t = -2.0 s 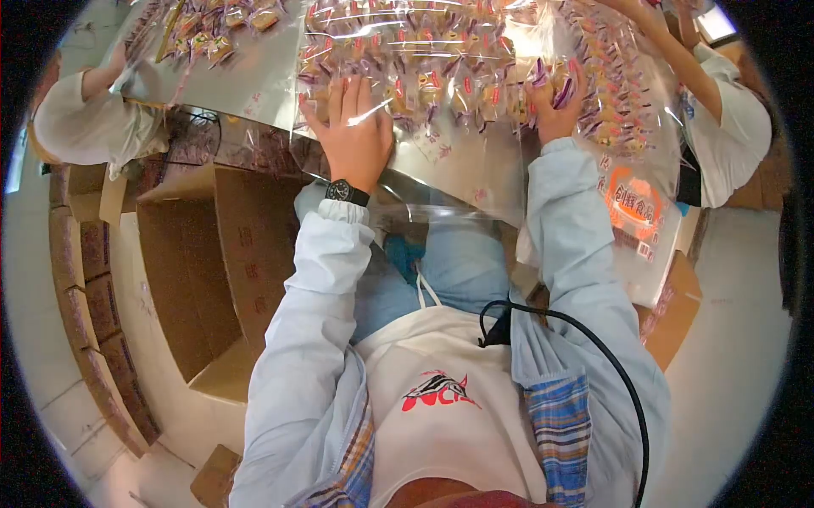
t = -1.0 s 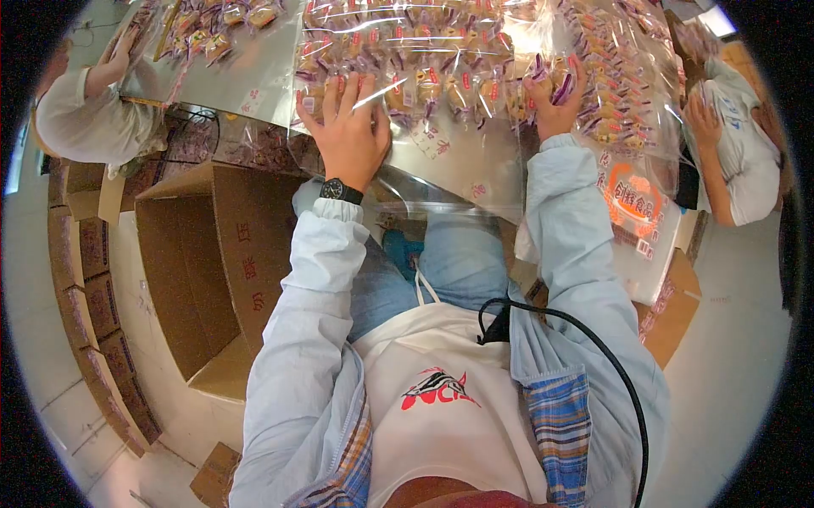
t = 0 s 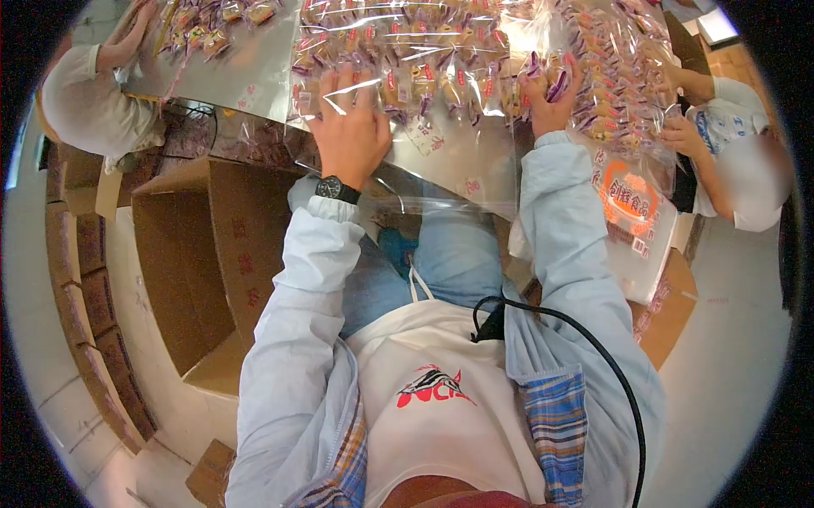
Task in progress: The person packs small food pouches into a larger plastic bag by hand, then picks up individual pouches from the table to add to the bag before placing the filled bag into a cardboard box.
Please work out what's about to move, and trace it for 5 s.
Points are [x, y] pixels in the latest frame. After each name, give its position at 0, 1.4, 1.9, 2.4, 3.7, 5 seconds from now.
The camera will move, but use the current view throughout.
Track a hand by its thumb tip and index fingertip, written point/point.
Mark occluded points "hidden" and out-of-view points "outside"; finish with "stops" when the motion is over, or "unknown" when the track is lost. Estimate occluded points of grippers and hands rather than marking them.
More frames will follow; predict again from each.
purple-edged pastry pouch: [557, 79] [632, 91] [448, 199] [427, 180] [408, 195] hidden
purple-edged pastry pouch: [533, 70] [576, 93] [511, 111] [458, 130] [445, 106] [476, 80]
left hand: [377, 112]/[372, 74] [421, 116]/[430, 84] [413, 111]/[423, 82] [425, 118]/[421, 95] [409, 106]/[412, 80] [428, 102]/[433, 84]
right hand: [515, 78]/[566, 53] [615, 99]/[604, 49] [430, 204]/[422, 164] [447, 191]/[408, 152] [446, 162]/[416, 153] [472, 104]/[468, 82]

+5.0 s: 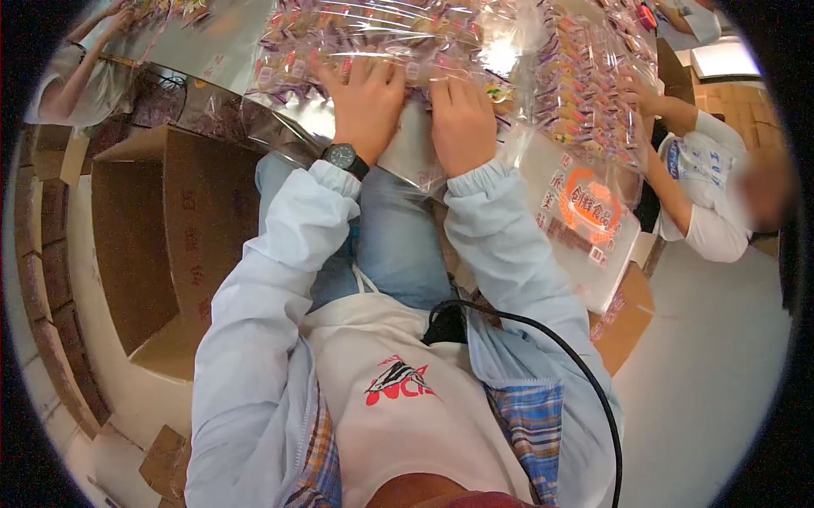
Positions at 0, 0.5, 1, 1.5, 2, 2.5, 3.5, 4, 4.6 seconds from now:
large clear plastic bag of pouches: [371, 63] [368, 47] [381, 70] [364, 51] stops
purple-edged pastry pouch: hidden hidden hidden hidden hidden [334, 167] [307, 202] [274, 199] [269, 216]
left hand: [391, 91]/[400, 72] [395, 101]/[412, 77] [341, 207]/[345, 193] [260, 272]/[232, 254] [246, 259]/[224, 240] [250, 273]/[227, 259] [258, 283]/[235, 271] [250, 268]/[225, 251] [274, 267]/[255, 249]
right hand: [436, 98]/[436, 75] [427, 97]/[428, 85] [420, 115]/[404, 92] [302, 248]/[293, 224] [332, 199]/[336, 179] [330, 201]/[334, 185] [297, 206]/[294, 196] [274, 208]/[272, 193] [266, 254]/[267, 231]

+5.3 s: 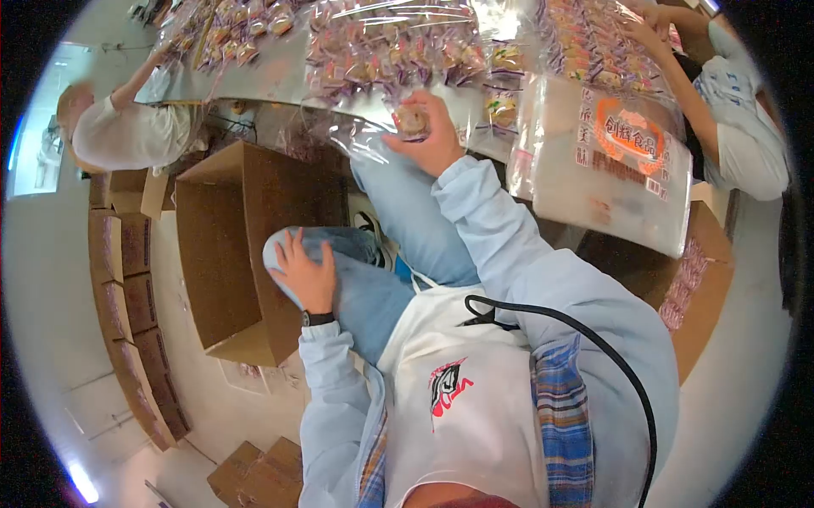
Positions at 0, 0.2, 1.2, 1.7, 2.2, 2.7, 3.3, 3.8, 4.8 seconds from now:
large clear plastic bag of pouches: [397, 53] [397, 53] [397, 53] [388, 48] [387, 48] [388, 50] [389, 42] stops
purple-edged pastry pouch: [411, 122] [407, 116] [387, 116] [394, 110] [403, 112] [424, 103] [392, 83] [411, 77] hidden
left hand: [325, 245]/[300, 229] [318, 213]/[300, 195] [360, 97]/[326, 89] [345, 102]/[326, 90] [380, 86]/[380, 66] [387, 84]/[384, 60] [371, 90]/[367, 58] [368, 79]/[361, 58] [366, 70]/[356, 54]
right hand: [386, 143]/[410, 99] [384, 137]/[403, 98] [373, 143]/[376, 83] [377, 136]/[390, 80] [392, 133]/[391, 86] [412, 118]/[418, 85] [381, 107]/[379, 67] [391, 84]/[402, 68] [397, 63]/[387, 46]

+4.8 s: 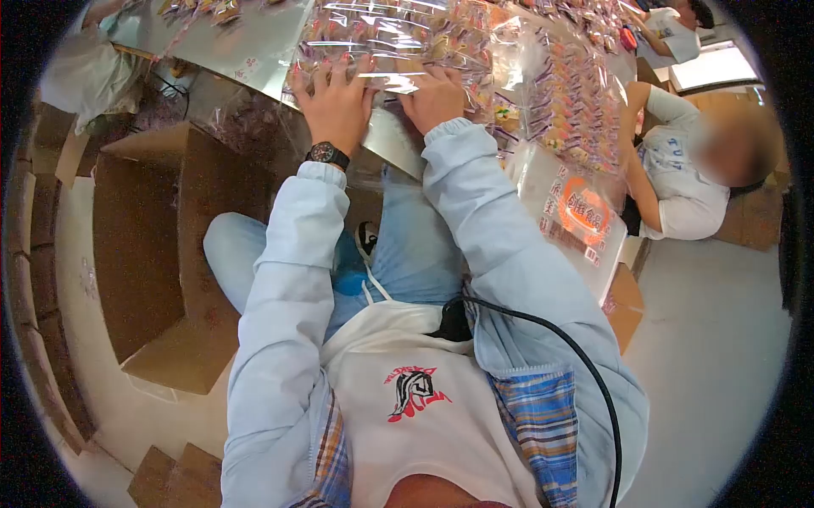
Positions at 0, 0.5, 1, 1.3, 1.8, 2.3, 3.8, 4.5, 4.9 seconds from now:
left hand: [371, 86]/[367, 64] [405, 92]/[388, 59] [391, 80]/[381, 63] [392, 86]/[389, 64] [389, 88]/[401, 60] [387, 92]/[390, 56] [377, 93]/[377, 61] [370, 92]/[377, 60] [364, 91]/[369, 63]
right hand: [402, 87]/[399, 65] [414, 100]/[415, 55] [426, 97]/[424, 80] [424, 101]/[421, 77] [413, 107]/[419, 70] [415, 96]/[422, 67] [432, 118]/[446, 92] [428, 103]/[435, 84] [452, 147]/[460, 123]

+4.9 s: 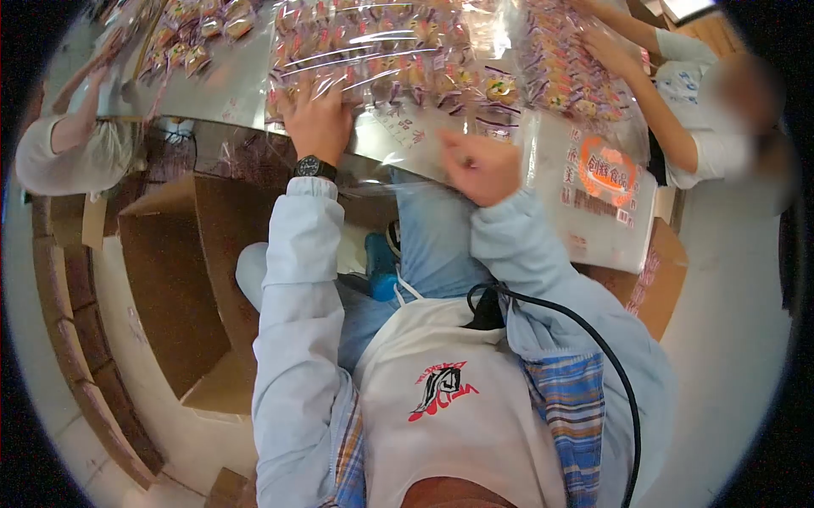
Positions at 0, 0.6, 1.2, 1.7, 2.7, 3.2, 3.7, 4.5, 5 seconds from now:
large clear plastic bag of pouches: [371, 61] [366, 64] [365, 63] [371, 59] [353, 56] [343, 53] [344, 56] [331, 57] [333, 59]
pastry pouch with green and yellow label: [500, 89] [525, 74] [387, 130] [360, 111] [364, 106] [356, 104] [354, 102] [340, 88] [347, 89]
left hand: [348, 101]/[343, 72] [352, 101]/[337, 74] [354, 101]/[343, 73] [346, 106]/[342, 84] [342, 109]/[338, 78] [337, 104]/[335, 75] [334, 101]/[332, 76] [329, 101]/[319, 75] [330, 97]/[315, 74]
right hand: [447, 138]/[449, 111] [505, 91]/[528, 67] [380, 148]/[385, 108] [372, 126]/[348, 116] [379, 122]/[358, 99] [359, 129]/[347, 88] [359, 124]/[353, 88] [358, 105]/[325, 75] [355, 99]/[337, 63]

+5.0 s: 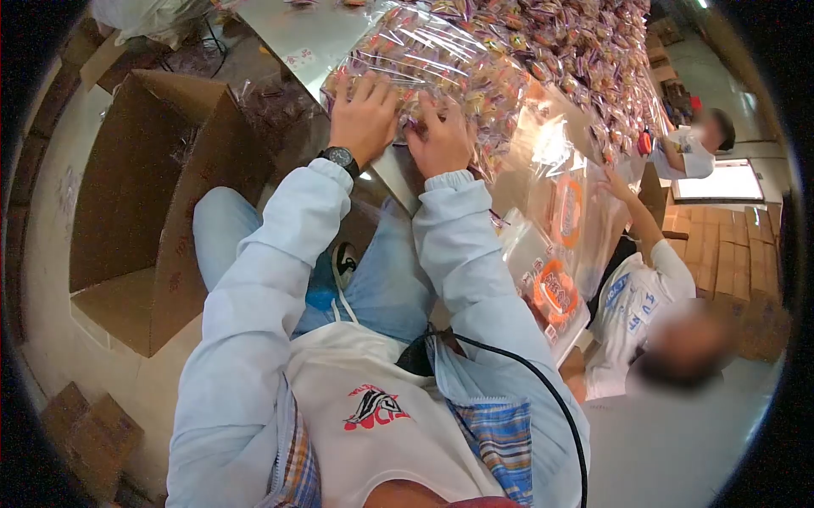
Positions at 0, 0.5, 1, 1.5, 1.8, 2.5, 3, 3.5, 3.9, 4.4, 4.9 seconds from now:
large clear plastic bag of pouches: [420, 86] [419, 96] [423, 94] [430, 98] [432, 95] [435, 99] [439, 103] [446, 114] stops
left hand: [394, 113]/[397, 87] [392, 119]/[401, 99] [396, 134]/[413, 105] [403, 131]/[414, 109] [400, 126]/[414, 101] [402, 128]/[425, 100] [400, 127]/[427, 97] [422, 149]/[451, 124] [450, 159]/[478, 139] [464, 187]/[492, 157] [472, 184]/[483, 164]
right hand: [410, 129]/[422, 92] [403, 145]/[414, 117] [405, 152]/[430, 109] [420, 152]/[441, 124] [420, 147]/[436, 125] [425, 144]/[441, 121] [428, 141]/[438, 118] [428, 200]/[444, 167] [481, 183]/[497, 165] [491, 191]/[494, 183] [493, 196]/[493, 191]

